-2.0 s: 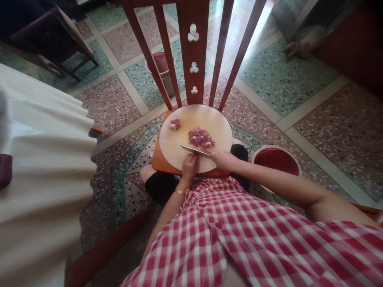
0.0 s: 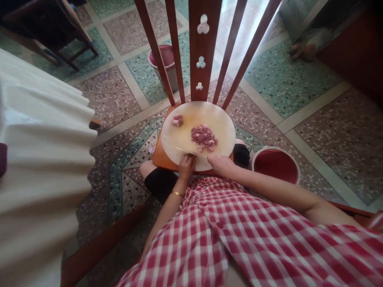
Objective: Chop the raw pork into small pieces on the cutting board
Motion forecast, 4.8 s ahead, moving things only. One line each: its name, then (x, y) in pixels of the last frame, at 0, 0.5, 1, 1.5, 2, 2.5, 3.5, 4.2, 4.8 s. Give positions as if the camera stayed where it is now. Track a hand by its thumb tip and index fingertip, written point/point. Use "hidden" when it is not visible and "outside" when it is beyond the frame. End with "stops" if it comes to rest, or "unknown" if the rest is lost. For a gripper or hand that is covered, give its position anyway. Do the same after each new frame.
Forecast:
kitchen knife: (194, 154) (197, 147) (184, 150) (195, 153) (197, 147) (180, 148) (196, 150) (196, 152) (186, 152)
right hand: (210, 163)/(209, 162) (214, 156)/(209, 152) (202, 157)/(197, 152) (211, 160)/(209, 159) (213, 156)/(210, 153) (198, 155)/(196, 155) (212, 158)/(209, 155) (210, 160)/(209, 158) (203, 159)/(199, 156)

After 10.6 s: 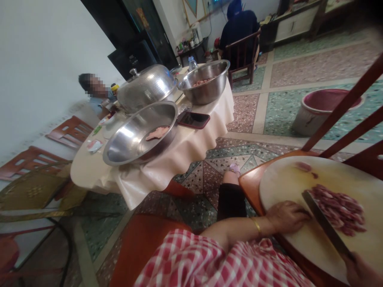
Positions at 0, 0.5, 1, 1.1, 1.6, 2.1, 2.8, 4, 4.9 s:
kitchen knife: hidden (332, 227) (316, 214) (315, 213) (323, 214) (303, 197) (311, 209) (298, 196) (323, 212)

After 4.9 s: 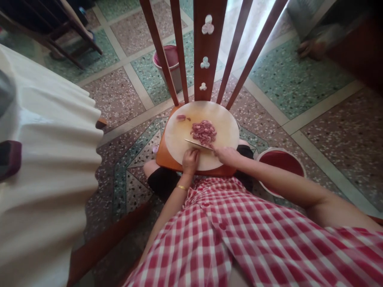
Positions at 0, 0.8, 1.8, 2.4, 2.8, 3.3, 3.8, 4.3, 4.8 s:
kitchen knife: (201, 145) (202, 145) (199, 148) (193, 147) (198, 150) (199, 149) (194, 151) (200, 153) (194, 146)
right hand: (216, 153)/(211, 149) (216, 154)/(215, 153) (216, 157)/(214, 156) (208, 155)/(204, 151) (213, 158)/(211, 156) (214, 156)/(210, 152) (208, 157)/(203, 154) (217, 160)/(212, 157) (213, 154)/(209, 153)

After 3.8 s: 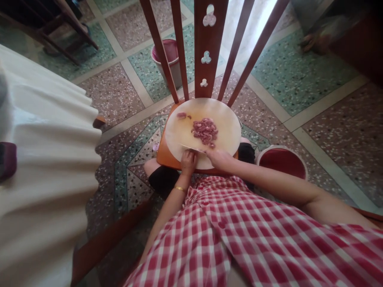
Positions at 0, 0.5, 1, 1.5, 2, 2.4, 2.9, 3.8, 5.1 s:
kitchen knife: (195, 150) (202, 152) (195, 145) (183, 145) (199, 150) (183, 146) (187, 148) (192, 153) (200, 151)
right hand: (209, 156)/(204, 153) (218, 159)/(214, 156) (214, 153)/(211, 152) (200, 153)/(198, 152) (217, 158)/(217, 158) (202, 153)/(199, 153) (206, 155)/(201, 151) (210, 161)/(205, 154) (215, 157)/(214, 156)

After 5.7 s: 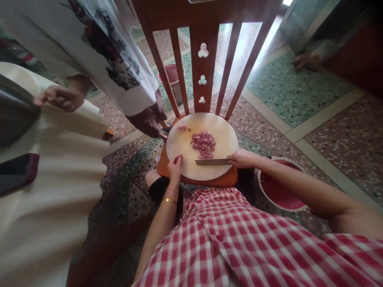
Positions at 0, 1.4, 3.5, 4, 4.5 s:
kitchen knife: hidden (188, 153) (206, 153) stops
left hand: (180, 158)/(181, 156) (200, 163)/(202, 161) (197, 165)/(199, 163) stops

